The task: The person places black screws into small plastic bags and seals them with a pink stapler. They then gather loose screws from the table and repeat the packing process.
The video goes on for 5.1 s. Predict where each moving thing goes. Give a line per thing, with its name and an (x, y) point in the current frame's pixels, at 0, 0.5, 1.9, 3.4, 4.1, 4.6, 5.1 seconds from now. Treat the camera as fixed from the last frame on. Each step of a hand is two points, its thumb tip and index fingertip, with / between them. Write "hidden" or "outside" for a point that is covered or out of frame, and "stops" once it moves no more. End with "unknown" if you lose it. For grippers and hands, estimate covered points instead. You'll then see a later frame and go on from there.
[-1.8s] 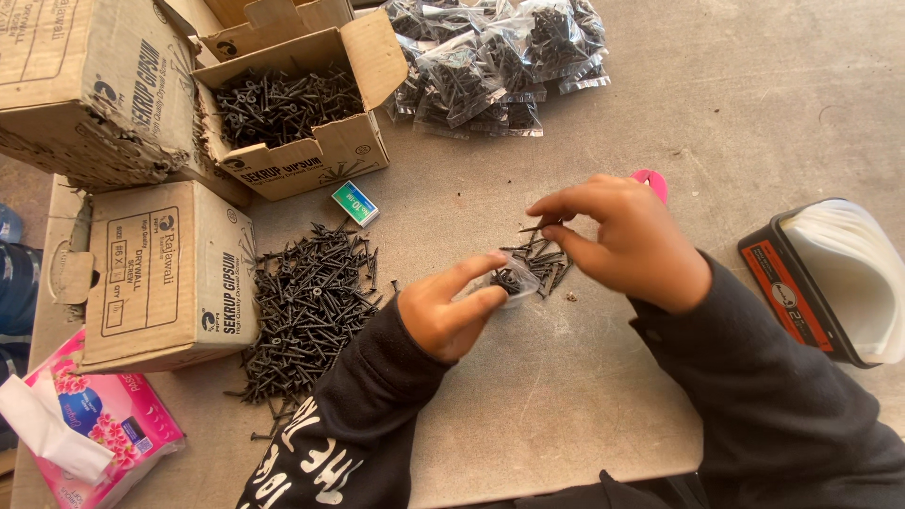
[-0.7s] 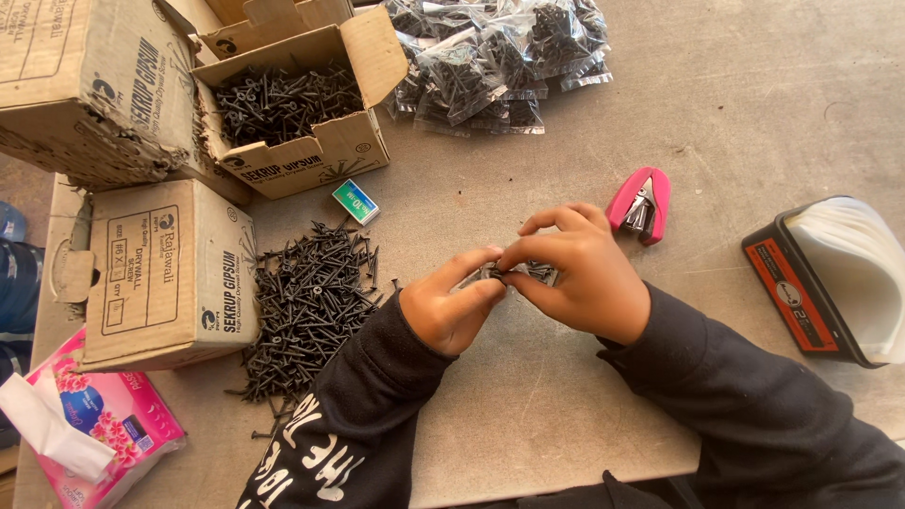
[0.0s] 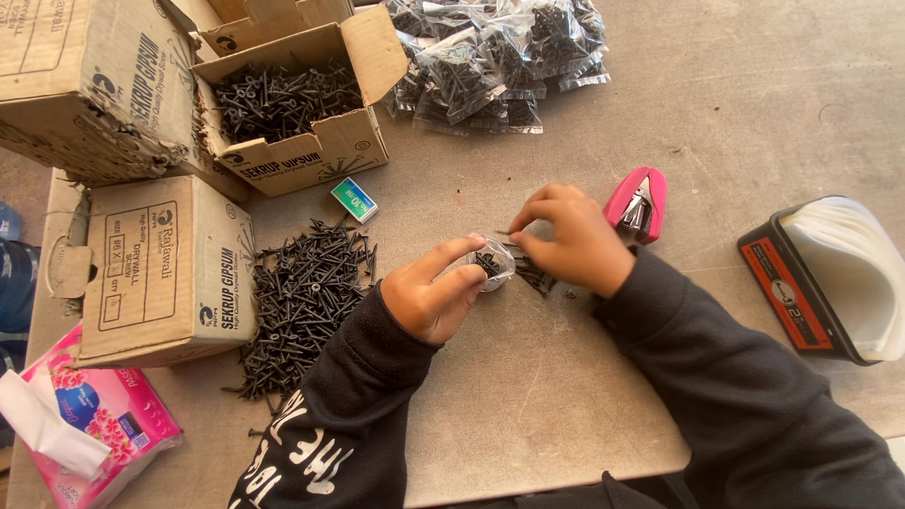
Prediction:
small bunch of black screws: (533, 271) (530, 279) (536, 277) (541, 289) stops
left hand: (480, 281)/(480, 282) (483, 282)/(485, 281) (483, 281)/(483, 282) (485, 280)/(480, 281) (489, 283)/(488, 282) (501, 290)/(500, 291) (496, 291)/(493, 292)
right hand: (518, 237)/(517, 233) (517, 252)/(525, 244) (545, 258)/(540, 252) (532, 254)/(539, 247) (523, 242)/(521, 237) (532, 260)/(519, 258) (586, 239)/(577, 234)

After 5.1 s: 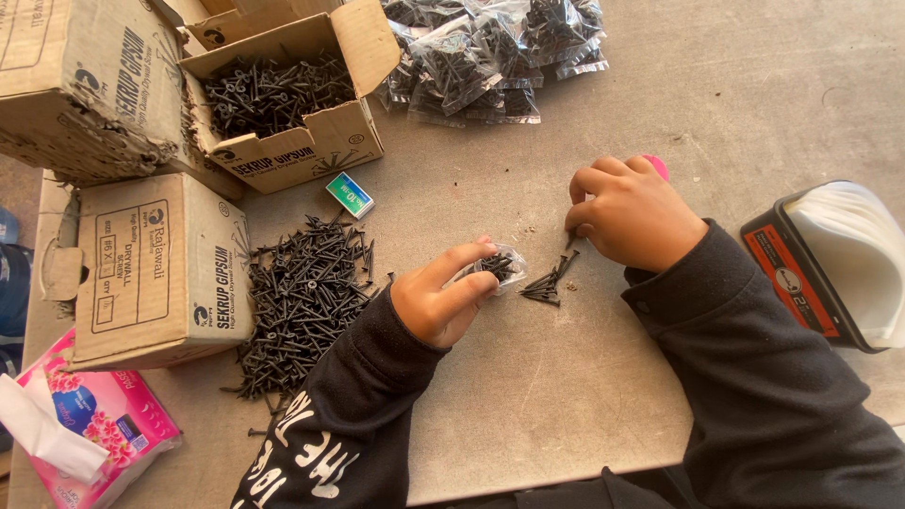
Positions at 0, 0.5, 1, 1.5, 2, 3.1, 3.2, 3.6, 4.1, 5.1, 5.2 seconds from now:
small clear plastic bag: (498, 267) (496, 266) (505, 284) (500, 267) (499, 266) (514, 286) (514, 288) (498, 273) stops
small bunch of black screws: (546, 284) (546, 284) (543, 287) (542, 289) (543, 283) (530, 294) (521, 291) hidden hidden hidden hidden
black screw: hidden hidden hidden hidden hidden hidden hidden (538, 291) (524, 265) (550, 235) (550, 235)
left hand: (493, 287)/(491, 288) (495, 287)/(496, 289) (510, 298)/(509, 301) (491, 285)/(489, 286) (490, 285)/(488, 286) (523, 313)/(514, 317) (516, 298)/(510, 296) (499, 295)/(496, 285) (503, 292)/(500, 289) (497, 298)/(499, 293) (497, 298)/(499, 292)
right hand: (585, 232)/(576, 227) (527, 249)/(529, 246) (523, 280)/(529, 271) (551, 286)/(546, 276) (547, 272)/(548, 263) (534, 281)/(527, 288) (526, 273)/(507, 279) (551, 291)/(556, 282) (541, 255)/(540, 254) (560, 300)/(565, 293) (557, 273)/(556, 264)

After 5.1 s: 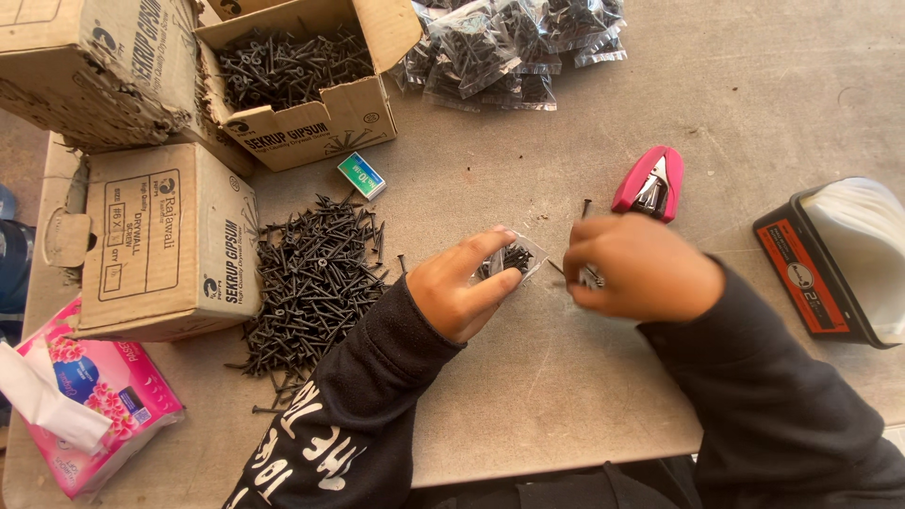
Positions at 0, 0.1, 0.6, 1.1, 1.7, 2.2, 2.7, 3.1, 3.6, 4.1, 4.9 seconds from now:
small clear plastic bag: (511, 260) (511, 260) (517, 267) (524, 270) (508, 264) (508, 257) (505, 266) (503, 268) (496, 265) (492, 251) (494, 241)
black screw: (585, 208) (585, 208) (585, 208) (585, 208) (585, 208) (572, 207) (564, 206) (532, 206) hidden hidden hidden
black screw: (557, 267) (557, 267) (563, 266) (566, 266) (525, 257) hidden hidden hidden hidden hidden hidden
left hand: (510, 283)/(512, 278) (511, 282)/(512, 277) (529, 289)/(521, 283) (525, 291)/(524, 289) (508, 276)/(510, 276) (498, 268)/(500, 274) (516, 295)/(484, 206) (520, 300)/(502, 225) (523, 288)/(504, 235) (515, 281)/(483, 216) (500, 262)/(489, 226)
right hand: (571, 288)/(577, 281) (572, 259)/(571, 250) (528, 278)/(527, 260) (566, 271)/(581, 267) (524, 257)/(537, 253) (545, 240)/(543, 238) (571, 219)/(577, 212) (545, 221)/(550, 189) (504, 267)/(503, 254) (508, 260)/(484, 201) (492, 222)/(502, 219)

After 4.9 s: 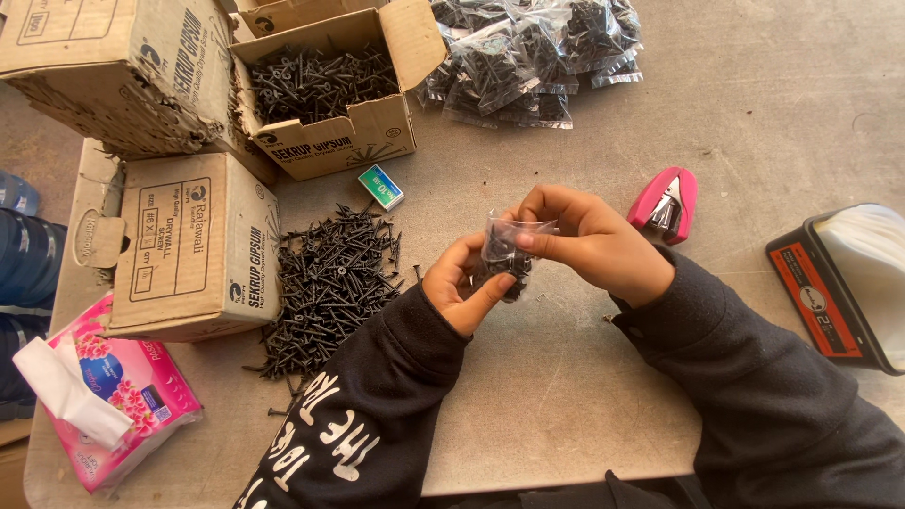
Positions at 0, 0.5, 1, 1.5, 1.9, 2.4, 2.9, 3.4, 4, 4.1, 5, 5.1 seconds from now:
small clear plastic bag: (509, 257) (515, 271) (515, 267) (525, 293) (536, 303) (527, 273) (582, 290) (545, 301) (553, 303) (551, 298) (562, 297) (560, 301)
left hand: (514, 277)/(504, 241) (525, 291)/(509, 241) (528, 290)/(522, 251) (539, 321)/(537, 266) (543, 330)/(546, 287) (534, 302)/(522, 261) (554, 332)/(540, 260) (548, 330)/(554, 276) (576, 333)/(549, 239) (574, 324)/(596, 300) (528, 252)/(514, 281) (534, 266)/(519, 285)
right hand: (509, 239)/(517, 237) (516, 257)/(511, 222) (533, 245)/(527, 213) (545, 283)/(549, 276) (576, 301)/(550, 293) (607, 267)/(611, 230) (587, 305)/(589, 302) (591, 318)/(582, 297) (592, 299)/(589, 295) (600, 298)/(595, 293) (596, 282)/(615, 290) (606, 272)/(596, 280)

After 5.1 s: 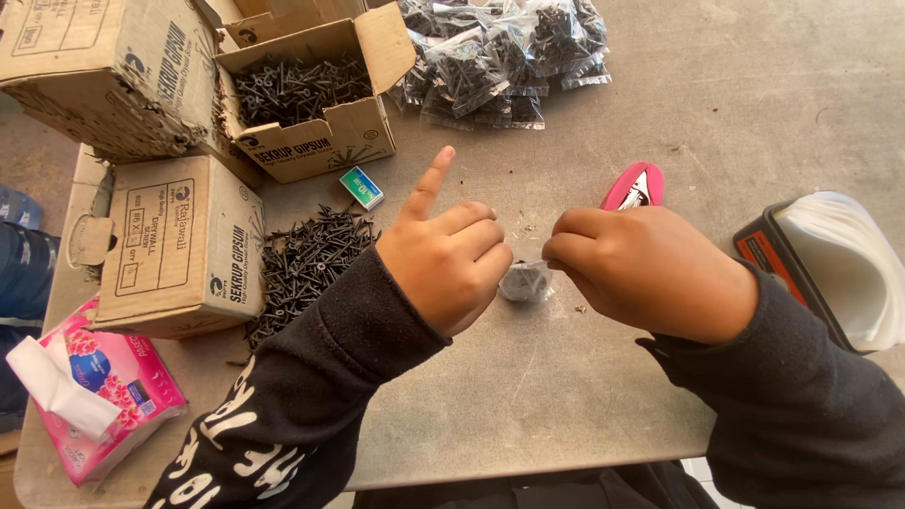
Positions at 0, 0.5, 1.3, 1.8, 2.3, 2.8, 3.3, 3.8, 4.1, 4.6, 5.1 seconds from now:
left hand: (495, 245)/(484, 265) (513, 271)/(496, 276) (511, 256)/(505, 266) (502, 254)/(494, 270) (489, 252)/(479, 270) (511, 275)/(489, 266) (523, 260)/(512, 247) (515, 264)/(510, 254) (509, 258)/(501, 249) (502, 268)/(502, 260) (497, 252)/(500, 252)
right hand: (569, 254)/(561, 262) (581, 266)/(586, 268) (586, 265)/(563, 248) (591, 241)/(568, 254) (572, 258)/(561, 261) (559, 304)/(547, 214) (542, 268)/(546, 244) (544, 258)/(549, 245) (536, 270)/(543, 240) (545, 265)/(542, 258) (540, 261)/(545, 259)

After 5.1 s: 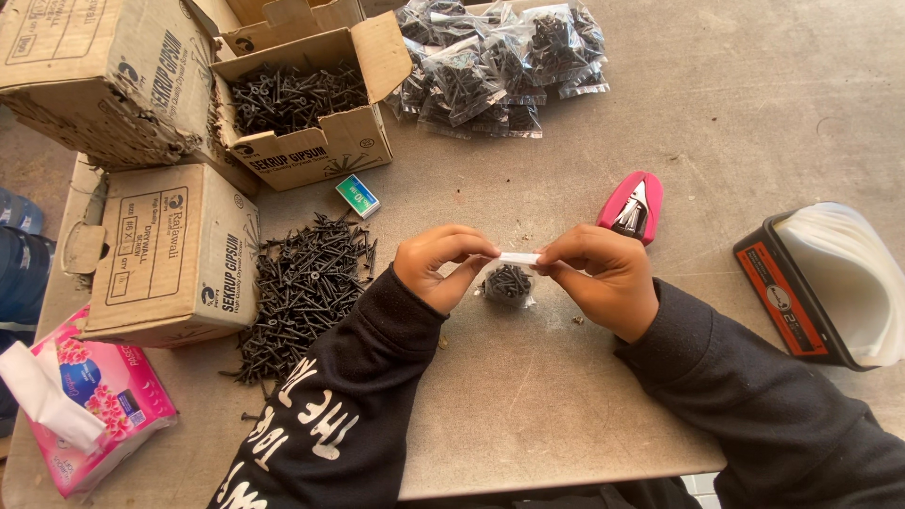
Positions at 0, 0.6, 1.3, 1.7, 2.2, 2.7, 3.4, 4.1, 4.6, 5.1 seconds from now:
small clear plastic bag: (509, 280) (511, 278) (509, 278) (508, 277) (511, 285) (592, 285) (568, 294) (546, 297) (552, 289) (559, 295)
pink stapler: (631, 206) (631, 206) (631, 206) (631, 206) (631, 206) (634, 200) (565, 221) (583, 235) (577, 247) (575, 247)
left hand: (496, 251)/(498, 251) (496, 258)/(497, 248) (485, 260)/(500, 267) (496, 256)/(502, 238) (507, 248)/(511, 248) (578, 243)/(582, 238) (546, 260)/(552, 251) (524, 265)/(533, 255) (536, 266)/(541, 260) (551, 274)/(556, 265)
right hand: (539, 261)/(544, 259) (541, 260)/(540, 259) (542, 264)/(528, 275) (536, 259)/(534, 255) (551, 272)/(554, 246) (614, 193)/(660, 186) (568, 202)/(557, 200) (577, 260)/(595, 190) (567, 253)/(588, 199) (589, 233)/(593, 191)

